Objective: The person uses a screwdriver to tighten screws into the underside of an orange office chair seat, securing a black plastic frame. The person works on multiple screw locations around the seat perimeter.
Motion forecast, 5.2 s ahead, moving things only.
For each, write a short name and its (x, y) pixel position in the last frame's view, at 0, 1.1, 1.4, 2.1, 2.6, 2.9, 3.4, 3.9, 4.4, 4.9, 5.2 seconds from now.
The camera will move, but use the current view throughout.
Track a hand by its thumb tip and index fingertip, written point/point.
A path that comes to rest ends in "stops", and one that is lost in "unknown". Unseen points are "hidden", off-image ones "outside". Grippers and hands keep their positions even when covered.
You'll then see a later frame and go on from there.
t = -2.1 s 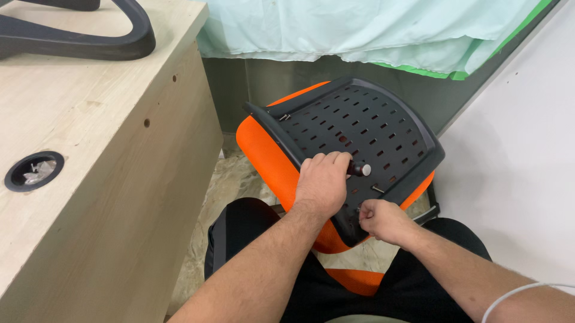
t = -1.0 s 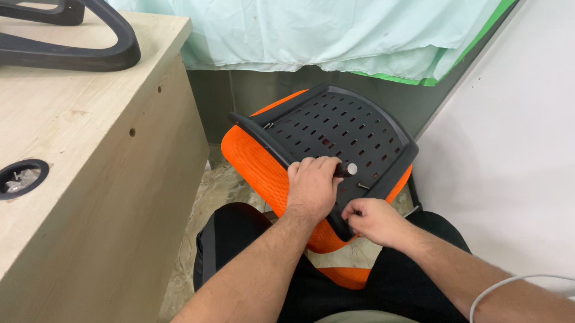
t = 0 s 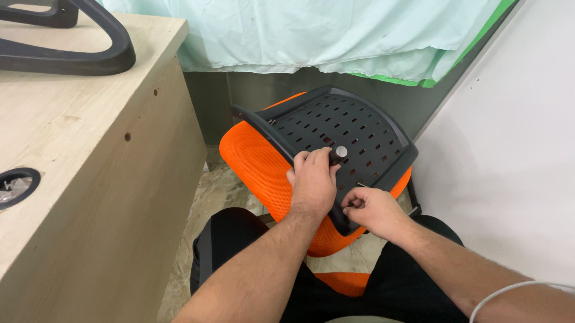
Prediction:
red and black screwdriver: (337, 155) (335, 160) (348, 164) (379, 172) (387, 167) (390, 165) (388, 166) (381, 163) (375, 164) stops
left hand: (335, 168)/(330, 152) (333, 172)/(329, 156) (341, 176)/(339, 158) (356, 215)/(340, 208) (349, 215)/(337, 210) (346, 216)/(339, 213) (342, 215)/(340, 212) (350, 216)/(340, 209) (372, 202)/(360, 181) (369, 183)/(364, 178) (368, 186)/(363, 181)
right hand: (347, 213)/(344, 209) (345, 208)/(349, 216) (353, 185)/(356, 167) (382, 162)/(380, 154) (397, 151)/(399, 134) (401, 147)/(405, 129) (398, 148)/(399, 131) (394, 155)/(390, 127) (382, 150)/(378, 127) (397, 143)/(381, 129) (385, 145)/(376, 130)

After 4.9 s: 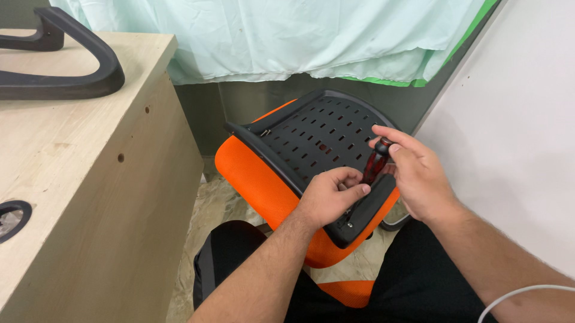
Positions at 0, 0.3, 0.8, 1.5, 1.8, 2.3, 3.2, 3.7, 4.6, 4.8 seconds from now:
left hand: (367, 189)/(363, 183) (367, 192)/(362, 186) (353, 225)/(341, 219) (348, 229)/(335, 223) (342, 227)/(338, 225) (349, 222)/(339, 217) (349, 220)/(338, 212) (344, 221)/(342, 220) (365, 192)/(362, 181) (364, 187)/(365, 183)
right hand: (393, 146)/(376, 133) (381, 150)/(371, 134) (398, 150)/(378, 132) (382, 154)/(375, 134) (382, 156)/(375, 135) (390, 153)/(380, 127) (380, 155)/(379, 130) (379, 153)/(372, 134) (387, 147)/(380, 130) (393, 147)/(377, 134)

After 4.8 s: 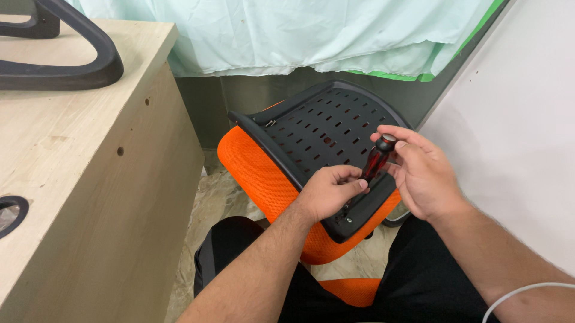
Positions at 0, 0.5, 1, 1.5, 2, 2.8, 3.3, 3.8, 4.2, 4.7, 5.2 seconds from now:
right hand: (397, 144)/(381, 131) (388, 146)/(382, 135) (390, 141)/(379, 137) (393, 147)/(375, 138) (396, 146)/(377, 138) (387, 146)/(378, 137) (377, 156)/(373, 141) (375, 158)/(368, 146) (382, 159)/(367, 148) (377, 158)/(367, 148) (375, 161)/(369, 150)

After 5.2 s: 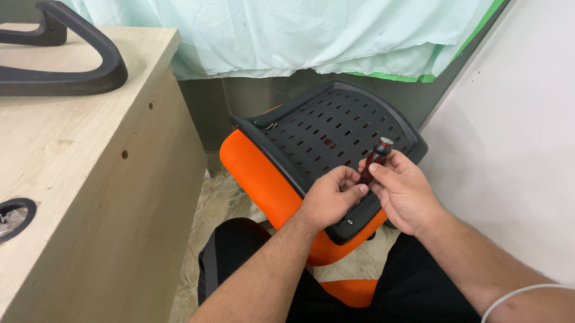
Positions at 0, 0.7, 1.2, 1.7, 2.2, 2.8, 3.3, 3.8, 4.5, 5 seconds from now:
left hand: (365, 187)/(361, 182) (360, 182)/(366, 182) (363, 185)/(366, 184) (367, 190)/(363, 181) (360, 184)/(367, 183) (360, 187)/(365, 186) (361, 187)/(366, 185) (359, 183)/(366, 183) (361, 179)/(365, 177) (358, 178)/(365, 183)
right hand: (375, 163)/(369, 152) (383, 160)/(366, 154) (385, 159)/(369, 151) (376, 159)/(367, 150) (382, 161)/(365, 152) (386, 153)/(365, 153) (389, 152)/(366, 151) (380, 154)/(368, 152) (385, 152)/(364, 152) (388, 153)/(364, 150)

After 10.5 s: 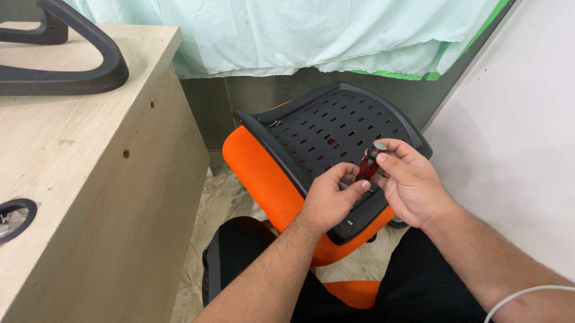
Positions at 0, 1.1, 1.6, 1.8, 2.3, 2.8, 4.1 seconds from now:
red and black screwdriver: (367, 168) (365, 164) (365, 167) (367, 168) (362, 163) (374, 166) (387, 169)
left hand: (366, 184)/(364, 176) (361, 179)/(361, 177) (370, 181)/(360, 174) (371, 190)/(352, 189) (360, 181)/(340, 196) (373, 186)/(353, 193) (381, 188)/(375, 183)
right hand: (380, 152)/(372, 143) (385, 154)/(372, 140) (378, 155)/(372, 139) (376, 155)/(370, 142) (363, 167)/(360, 141) (398, 149)/(373, 140) (407, 152)/(394, 141)

